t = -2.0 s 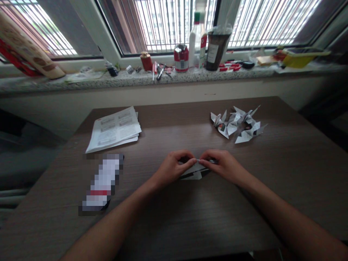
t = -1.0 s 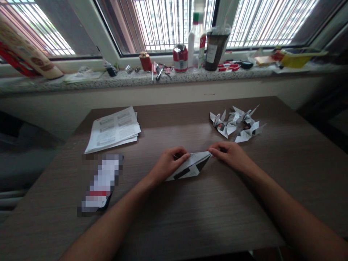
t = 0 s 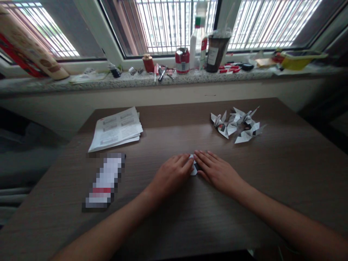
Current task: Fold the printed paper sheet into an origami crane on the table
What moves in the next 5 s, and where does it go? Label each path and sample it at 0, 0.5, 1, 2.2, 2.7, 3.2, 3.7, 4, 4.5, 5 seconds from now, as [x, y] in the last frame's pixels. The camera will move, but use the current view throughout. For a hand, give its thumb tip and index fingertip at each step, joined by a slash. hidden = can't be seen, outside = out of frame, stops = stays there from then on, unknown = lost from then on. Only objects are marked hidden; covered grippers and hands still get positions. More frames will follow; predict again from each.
partly folded printed paper sheet: [193, 165] [191, 165] [190, 163] [184, 165] [189, 163] [193, 162] [197, 159] [197, 156] [194, 157] [194, 157]
left hand: [191, 168]/[194, 161] [192, 186]/[194, 164] [190, 185]/[192, 164] [173, 194]/[176, 172] [185, 191]/[190, 170] [184, 189]/[190, 169] [194, 186]/[196, 165] [197, 179]/[200, 160] [194, 181]/[198, 161] [193, 181]/[199, 162]
right hand: [199, 171]/[192, 157] [192, 173]/[189, 155] [193, 170]/[188, 153] [191, 170]/[185, 152] [191, 170]/[187, 151] [205, 166]/[204, 146] [207, 163]/[205, 144] [201, 160]/[196, 143] [199, 163]/[192, 147] [198, 162]/[191, 148]

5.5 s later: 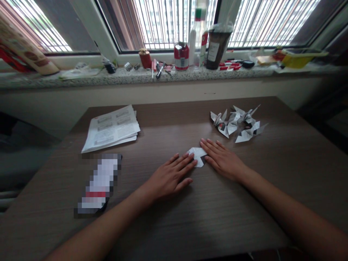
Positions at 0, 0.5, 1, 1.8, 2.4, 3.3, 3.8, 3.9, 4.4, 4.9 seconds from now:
left hand: [192, 182]/[198, 162] [192, 180]/[198, 162] [191, 178]/[198, 162] [189, 174]/[195, 162] [191, 168]/[194, 166] [189, 161]/[187, 163] [189, 160]/[188, 163] [189, 160]/[189, 163] [189, 160]/[187, 162] [188, 171]/[193, 165]
right hand: [206, 159]/[200, 143] [208, 156]/[205, 139] [212, 152]/[206, 136] [200, 165]/[196, 162] [199, 167]/[195, 165] [197, 162]/[196, 163] stops

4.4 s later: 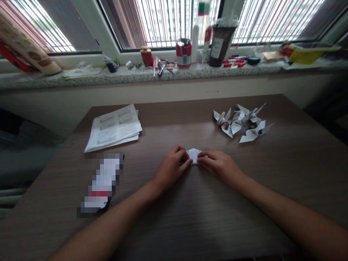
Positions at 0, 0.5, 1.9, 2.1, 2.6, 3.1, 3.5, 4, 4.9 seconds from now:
partly folded printed paper sheet: [194, 156] [194, 155] [193, 154] [193, 155] [192, 155] [191, 163] stops
left hand: [191, 160]/[189, 162] [191, 172]/[195, 165] [188, 174]/[195, 164] [185, 173]/[194, 165] [179, 174]/[189, 168] [191, 191]/[202, 173] [191, 190]/[201, 174] [191, 195]/[201, 178] [190, 194]/[200, 174]
right hand: [201, 164]/[198, 163] [201, 165]/[198, 162] [206, 168]/[196, 162] [206, 171]/[196, 162] [206, 171]/[196, 161] [205, 167]/[196, 157] [204, 159]/[196, 148] [205, 167]/[194, 155] [201, 166]/[195, 147]

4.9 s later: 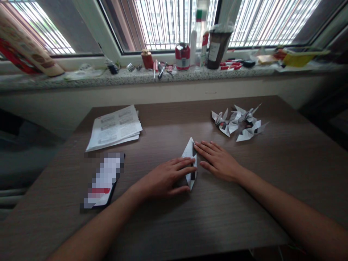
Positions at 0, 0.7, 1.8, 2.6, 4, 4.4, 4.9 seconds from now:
partly folded printed paper sheet: [191, 163] [190, 155] stops
left hand: [189, 191]/[199, 171] [188, 174]/[194, 161] [188, 166]/[191, 163] [190, 163]/[191, 163] [186, 170]/[194, 164] [189, 165]/[189, 163] [188, 160]/[188, 161]
right hand: [200, 164]/[193, 146] [200, 169]/[190, 159] [199, 164]/[195, 164] [196, 163]/[195, 165] [200, 167]/[196, 164] [199, 162]/[198, 163] [199, 161]/[195, 160]

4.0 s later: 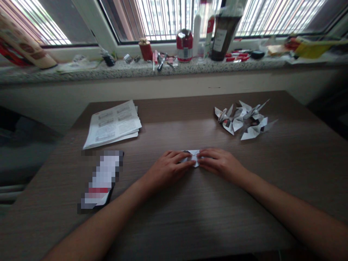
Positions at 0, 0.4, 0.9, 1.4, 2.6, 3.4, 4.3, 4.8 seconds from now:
left hand: [188, 169]/[196, 164] [190, 164]/[191, 162] [189, 159]/[189, 160] [188, 165]/[196, 161] [184, 166]/[195, 160] [185, 169]/[195, 160] [191, 174]/[196, 160] [186, 173]/[194, 161]
right hand: [202, 166]/[198, 164] [201, 161]/[200, 162] [201, 160]/[197, 159] [202, 163]/[194, 160] [203, 164]/[194, 160] [204, 171]/[194, 160] [213, 173]/[203, 157] [205, 179]/[197, 157]

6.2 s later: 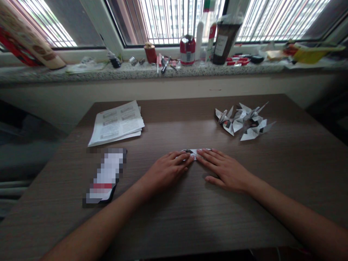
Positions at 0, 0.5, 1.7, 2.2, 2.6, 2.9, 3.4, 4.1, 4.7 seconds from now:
partly folded printed paper sheet: [194, 154] [195, 154] [195, 160] [195, 162] [195, 162] [195, 162] [195, 163] [196, 164] [203, 157]
left hand: [187, 169]/[195, 159] [188, 166]/[195, 159] [188, 158]/[189, 155] [190, 158]/[191, 158] [188, 160]/[191, 158] [189, 159]/[192, 158] [191, 160]/[191, 161] [191, 164]/[191, 158] [195, 177]/[202, 161]
right hand: [205, 180]/[196, 157] [208, 167]/[197, 157] [202, 158]/[201, 160] [201, 162]/[199, 161] [202, 161]/[199, 161] [202, 162]/[200, 161] [201, 164]/[199, 162] [201, 164]/[199, 162] [207, 154]/[203, 150]

